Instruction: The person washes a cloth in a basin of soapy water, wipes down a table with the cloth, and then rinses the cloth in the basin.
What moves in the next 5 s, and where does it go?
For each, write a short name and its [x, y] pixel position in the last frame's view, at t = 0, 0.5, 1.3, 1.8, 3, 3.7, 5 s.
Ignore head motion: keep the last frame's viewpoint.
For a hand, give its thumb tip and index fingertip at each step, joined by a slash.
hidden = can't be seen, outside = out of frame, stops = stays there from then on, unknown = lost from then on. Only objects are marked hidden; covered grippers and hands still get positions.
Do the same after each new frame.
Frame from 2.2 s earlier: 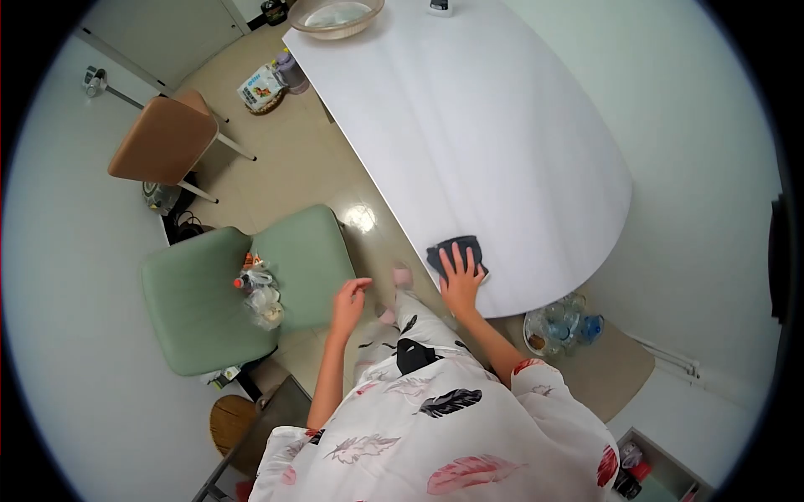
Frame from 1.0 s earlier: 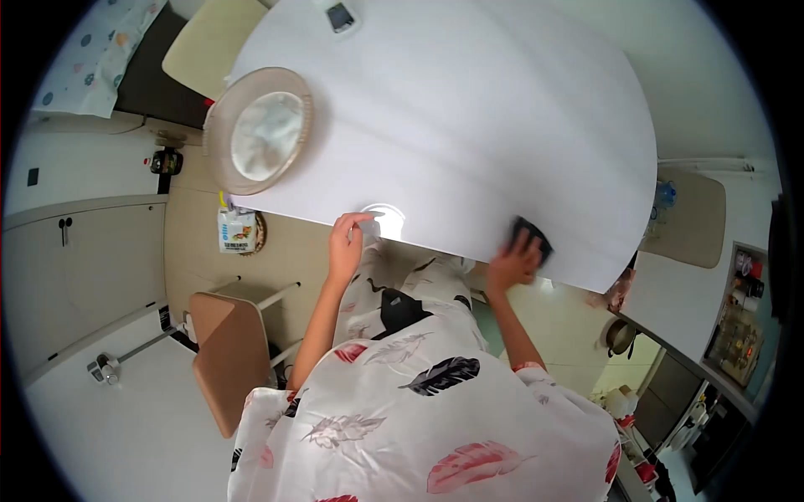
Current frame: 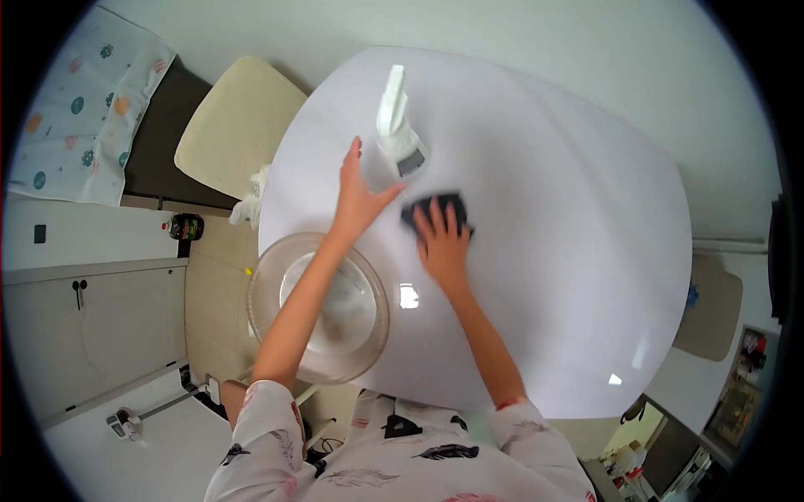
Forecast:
dark gray cloth: [437, 213] [542, 126] [427, 64] [384, 55] [493, 77] [344, 73] [583, 136]
white spray bottle: [400, 132] [394, 137] [240, 221] [230, 233] [236, 248] [227, 275] hidden
left hand: [395, 185]/[357, 140] [387, 172]/[373, 145] [265, 237]/[248, 222] [261, 249]/[238, 227] [278, 260]/[255, 238] [260, 288]/[225, 266] unknown
right hand: [422, 241]/[420, 211] [522, 127]/[535, 112] [413, 74]/[415, 56] [376, 67]/[376, 52] [479, 80]/[489, 71] [326, 82]/[327, 77] [569, 136]/[579, 124]

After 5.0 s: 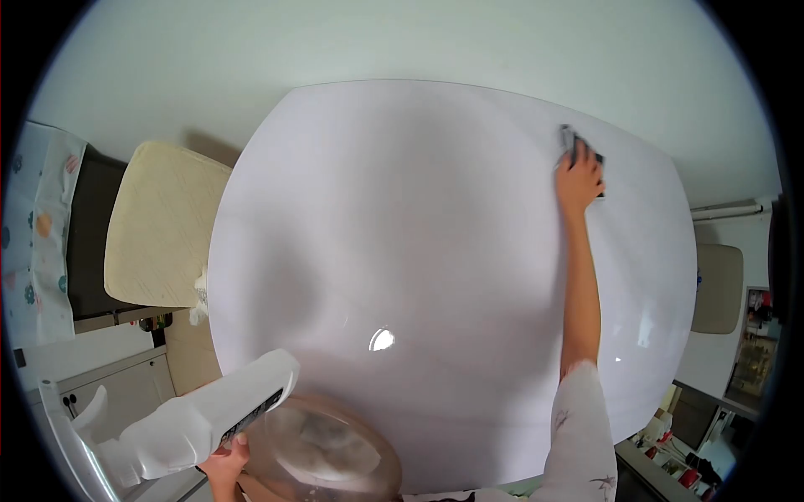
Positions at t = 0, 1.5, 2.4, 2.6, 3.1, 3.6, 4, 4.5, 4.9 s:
dark gray cloth: [583, 156] [325, 103] [532, 206] [430, 372] [638, 192] [458, 364] [301, 231] [355, 324] [337, 223]
white spray bottle: hidden [211, 433] [307, 245] [414, 203] [492, 190] [493, 216] stops
translucent plastic basin: [320, 451] [320, 451] [320, 451] [320, 451] [320, 451] [320, 451] [320, 451] [310, 451] [341, 439]
right hand: [566, 159]/[576, 141] [307, 124]/[307, 106] [515, 228]/[519, 199] [433, 396]/[409, 385] [626, 190]/[636, 176] [458, 385]/[440, 362] [304, 255]/[276, 235] [378, 357]/[347, 354] [346, 227]/[312, 214]

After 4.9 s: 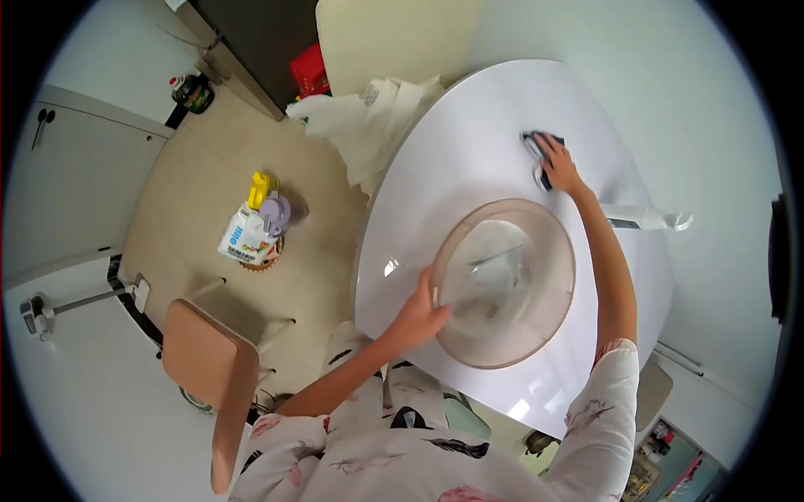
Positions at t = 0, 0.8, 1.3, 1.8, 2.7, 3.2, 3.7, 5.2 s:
dark gray cloth: [541, 153] [410, 295] [433, 189] [528, 362] [507, 381] [536, 384] [490, 286] [458, 299]
translucent plastic basin: [501, 284] [545, 279] [545, 279] [545, 279] [533, 295] [485, 310] [499, 342] [499, 342]
left hand: [449, 305]/[434, 262] [361, 352]/[373, 343] [345, 324]/[355, 318] [447, 277]/[438, 253] [471, 283]/[463, 252] [409, 318]/[402, 289] [434, 297]/[447, 283] [470, 270]/[476, 283]
right hand: [540, 160]/[534, 135] [397, 312]/[396, 283] [413, 201]/[420, 174] [510, 359]/[534, 349] [489, 387]/[508, 373] [553, 395]/[556, 375] [487, 292]/[510, 280] [478, 295]/[483, 277]

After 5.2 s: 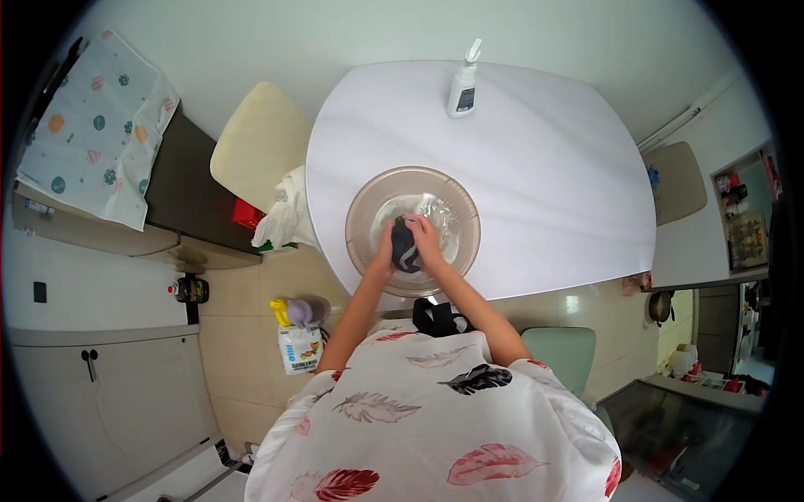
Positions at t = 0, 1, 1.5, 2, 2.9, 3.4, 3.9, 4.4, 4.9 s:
dark gray cloth: [403, 243] [408, 257] [406, 224] [410, 234] [401, 233] [406, 230] [387, 237] [374, 241] [372, 235]
left hand: [389, 221]/[409, 226] [397, 224]/[402, 231] [399, 221]/[398, 224] [399, 225]/[408, 235] [389, 229]/[369, 225] [397, 240]/[380, 225] [377, 226]/[397, 223] [370, 229]/[384, 227] [370, 228]/[382, 224]
right hand: [407, 229]/[403, 218] [400, 223]/[408, 229] [405, 222]/[417, 217] [410, 227]/[413, 231] [418, 242]/[422, 214] [410, 261]/[401, 240] [393, 241]/[388, 227] [361, 253]/[373, 231] [361, 237]/[374, 230]

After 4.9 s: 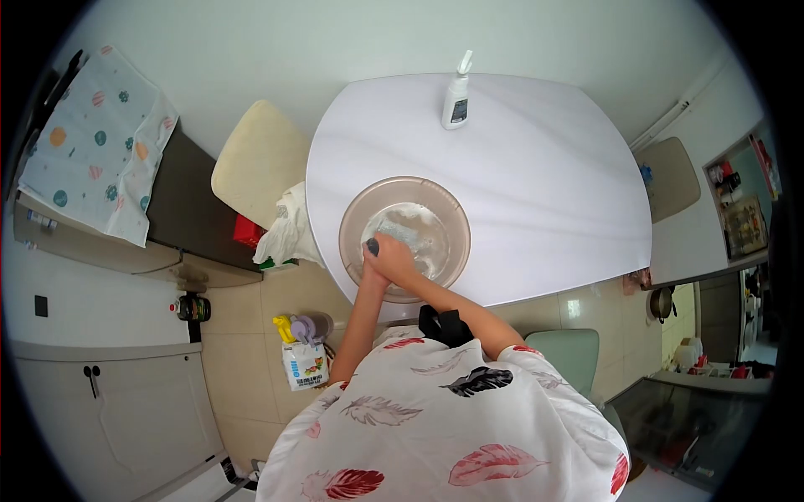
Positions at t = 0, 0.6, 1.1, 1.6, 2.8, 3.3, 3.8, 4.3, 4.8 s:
dark gray cloth: [373, 247] [403, 246] [403, 247] [414, 233] [412, 260] [412, 266] [408, 246] [411, 210] [413, 248]
left hand: [371, 241]/[383, 236] [390, 237]/[386, 236] [402, 238]/[397, 236] [377, 225]/[376, 221] [397, 263]/[396, 254] [393, 262]/[396, 256] [370, 226]/[366, 226] [356, 196]/[357, 195] [410, 267]/[409, 260]
right hand: [363, 249]/[376, 242] [408, 244]/[424, 232] [419, 242]/[421, 237] [451, 204]/[444, 203] [426, 250]/[428, 241] [427, 255]/[430, 245] [443, 214]/[443, 211] [454, 179]/[457, 176] [425, 254]/[425, 251]

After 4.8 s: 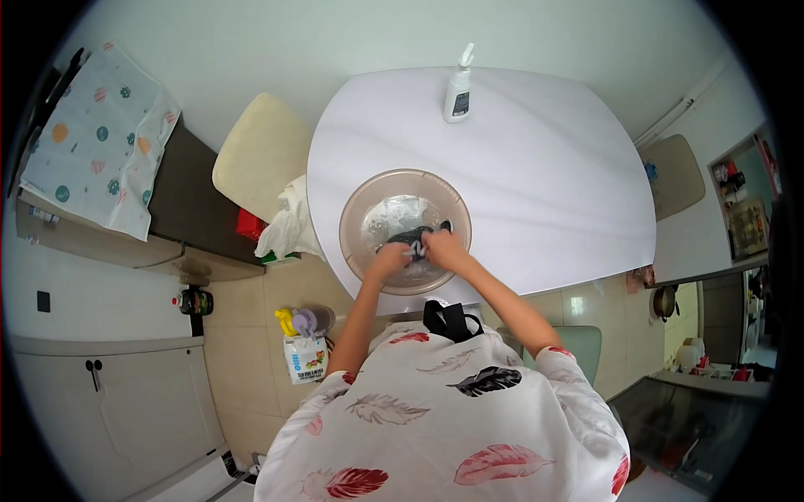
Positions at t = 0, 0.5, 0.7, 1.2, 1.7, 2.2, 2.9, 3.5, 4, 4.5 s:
dark gray cloth: [413, 241] [409, 232] [408, 234] [409, 229] [401, 222] [385, 220] [395, 240] [396, 247] [393, 238] [406, 237]
left hand: [411, 260]/[409, 253] [396, 263]/[397, 258] [398, 263]/[398, 260] [396, 224]/[394, 214] [395, 205]/[387, 198] [350, 210]/[348, 205] [379, 229]/[394, 225] [379, 230]/[393, 225] [378, 238]/[374, 206] [390, 228]/[385, 217]
right hand: [425, 247]/[425, 244] [429, 265]/[426, 261] [429, 265]/[425, 258] [418, 217]/[419, 211] [411, 235]/[414, 186] [415, 226]/[416, 209] [410, 244]/[411, 230] [414, 259]/[418, 255] [416, 267]/[414, 264] [426, 236]/[428, 230]

